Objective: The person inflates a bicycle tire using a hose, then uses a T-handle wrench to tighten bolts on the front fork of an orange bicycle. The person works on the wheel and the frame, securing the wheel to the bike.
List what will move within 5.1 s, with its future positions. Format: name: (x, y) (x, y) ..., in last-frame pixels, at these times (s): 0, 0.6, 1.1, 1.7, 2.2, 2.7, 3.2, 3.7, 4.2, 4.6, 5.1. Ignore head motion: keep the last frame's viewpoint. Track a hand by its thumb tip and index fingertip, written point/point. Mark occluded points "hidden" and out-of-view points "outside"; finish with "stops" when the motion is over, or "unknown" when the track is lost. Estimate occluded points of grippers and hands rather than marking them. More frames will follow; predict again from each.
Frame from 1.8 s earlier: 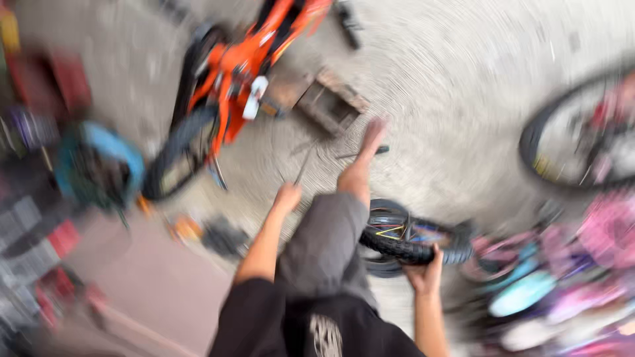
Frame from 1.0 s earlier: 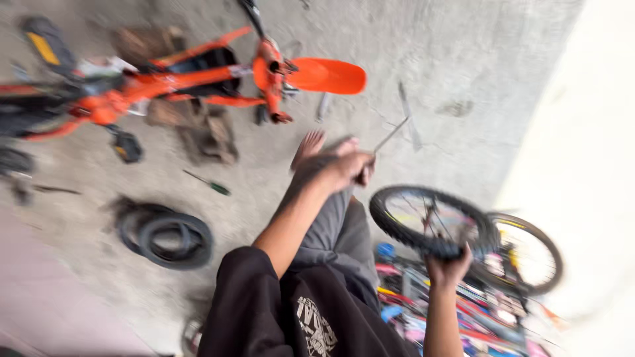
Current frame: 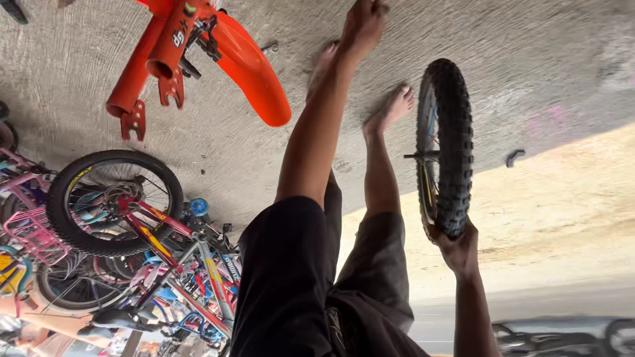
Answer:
small bicycle wheel with colorful spokes: (443, 151) (432, 200) (306, 206) (250, 287) (227, 150) (206, 157) (217, 163) (216, 165) (391, 186) outside outside
left hand: (384, 8)/outside (336, 181)/(336, 168) (273, 204)/(271, 191) (206, 267)/(196, 258) (198, 135)/(188, 129) (166, 132)/(159, 124) (212, 105)/(198, 94) (220, 124)/(211, 113) (330, 281)/(330, 275) (387, 257)/(381, 246) (249, 99)/(239, 96)
right hand: (430, 227)/(437, 209) (446, 325)/(446, 290) (320, 344)/(326, 296) outside (238, 262)/(238, 223) (214, 260)/(222, 218) (216, 253)/(218, 201) (227, 256)/(232, 218) (429, 346)/(436, 284) (476, 48)/(503, 26) outside

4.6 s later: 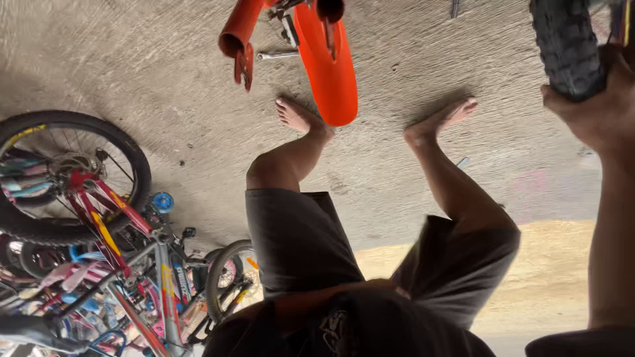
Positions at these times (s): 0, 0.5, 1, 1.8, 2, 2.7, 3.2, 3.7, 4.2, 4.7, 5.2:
small bicycle wheel with colorful spokes: (580, 40) outside outside outside stops
metal T-handle wrench: (454, 8) (454, 8) (454, 8) outside (443, 41) (371, 87) (328, 115) (318, 118) (320, 111) (322, 103) (324, 98)
orange children's bicycle: (308, 35) (308, 35) outside outside outside outside stops
left hand: (395, 287)/(385, 275) (315, 88)/(310, 81) (290, 39)/(270, 9) (277, 24)/(256, 6) (283, 29)/(252, 8) (299, 24)/(277, 10) (335, 29)/(331, 15) (338, 24)/(337, 22) (334, 19)/(332, 18) (332, 17)/(335, 15) (322, 13)/outside
right hand: (547, 98)/(578, 84) (514, 58)/(546, 25) outside outside outside (433, 80)/(431, 65) (383, 100)/(374, 75) (362, 112)/(357, 78) (353, 112)/(346, 80) (354, 106)/(350, 73) (358, 111)/(352, 85)

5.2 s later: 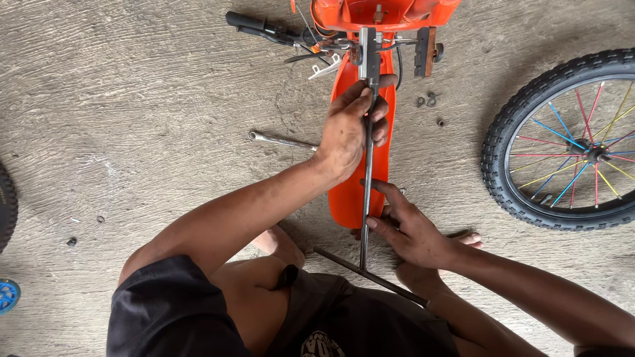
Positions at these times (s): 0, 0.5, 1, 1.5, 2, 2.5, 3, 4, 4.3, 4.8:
metal T-handle wrench: (368, 177) (369, 184) (375, 184) (382, 183) (379, 184) (374, 184) (374, 183) (377, 183) (401, 186) (430, 161)
left hand: (367, 89)/(393, 82) (369, 79)/(385, 89) (371, 73)/(391, 88) (372, 70)/(390, 82) (385, 85)/(400, 87) (394, 136)/(376, 138) (383, 130)/(378, 125) (383, 137)/(392, 121) (370, 114)/(360, 103) (365, 54)/(344, 26)
right hand: (372, 223)/(370, 188) (379, 282)/(344, 263) (373, 294)/(363, 272) (377, 287)/(355, 261) (373, 281)/(350, 264) (361, 272)/(370, 271) (366, 275)/(366, 273) (362, 275)/(368, 269) (376, 268)/(392, 266) (404, 209)/(405, 217)

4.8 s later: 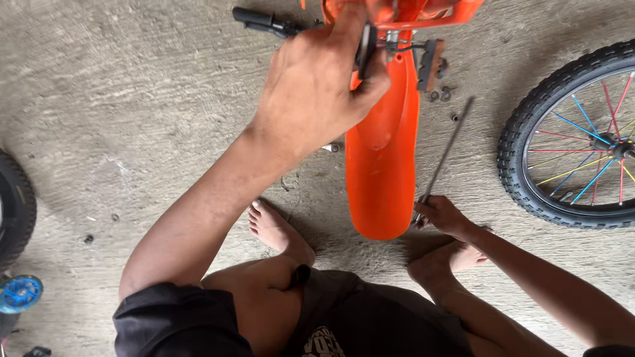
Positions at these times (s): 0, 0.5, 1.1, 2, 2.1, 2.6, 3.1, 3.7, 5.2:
metal T-handle wrench: (443, 157) (430, 153) stops
left hand: (379, 54)/(356, 25) (402, 51)/(378, 36) (392, 66)/(378, 45) (336, 39)/(337, 21) (284, 17)/(290, 10) (340, 71)/(342, 36) (341, 66)/(338, 33) (346, 58)/(345, 28) (399, 48)/outside
right hand: (416, 206)/(417, 214) (447, 128)/(473, 90) (431, 68)/(444, 47) (442, 90)/(479, 35) (461, 85)/(504, 27) (444, 81)/(484, 31) (446, 78)/(480, 28) (424, 79)/(458, 19) (438, 46)/outside

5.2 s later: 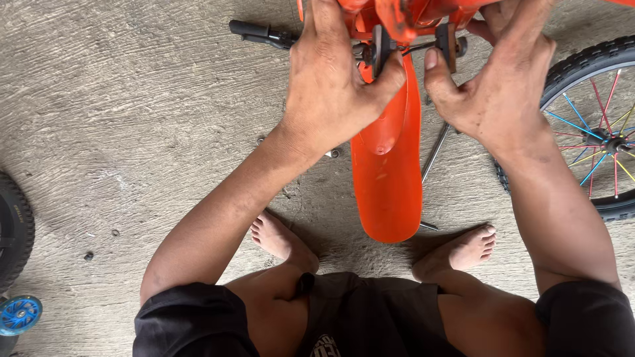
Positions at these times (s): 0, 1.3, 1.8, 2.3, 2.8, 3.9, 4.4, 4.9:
metal T-handle wrench: (432, 159) (482, 172) (472, 183) (408, 198) (402, 192) (387, 177) (384, 177) (384, 186)
orange children's bicycle: (397, 22) (386, 44) stops
left hand: (397, 55)/outside (389, 130)/(383, 129) (461, 127)/(481, 109) (397, 108)/(406, 117) (399, 104)/(408, 107) (398, 113)/(387, 118) (388, 116)/(393, 118) (397, 118)/(387, 119)
right hand: (434, 52)/outside (472, 199)/(478, 216) (452, 307)/(449, 293) (411, 349)/(414, 320) (394, 334)/(396, 307) (394, 271)/(398, 244) (388, 257)/(385, 238) (395, 300)/(385, 271)

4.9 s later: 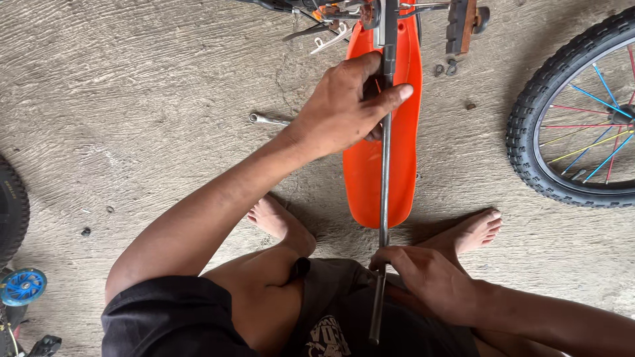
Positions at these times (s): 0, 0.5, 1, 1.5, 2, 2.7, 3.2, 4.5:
metal T-handle wrench: (385, 167) (392, 161) (380, 177) (385, 159) (380, 155) (386, 157) (381, 157) (368, 142)
orange children's bicycle: (389, 12) (389, 12) (389, 12) outside outside outside outside outside
left hand: (400, 94)/(388, 95) (401, 91)/(388, 96) (403, 100)/(383, 95) (383, 72)/outside (379, 59)/outside (378, 56)/outside (385, 54)/outside (327, 233)/(311, 187)
right hand: (390, 287)/(381, 258) (392, 278)/(384, 248) (373, 308)/(395, 244) (387, 242)/(394, 232) (392, 243)/(369, 241) (388, 267)/(434, 230) (378, 239)/(381, 231) (381, 238)/(326, 229)

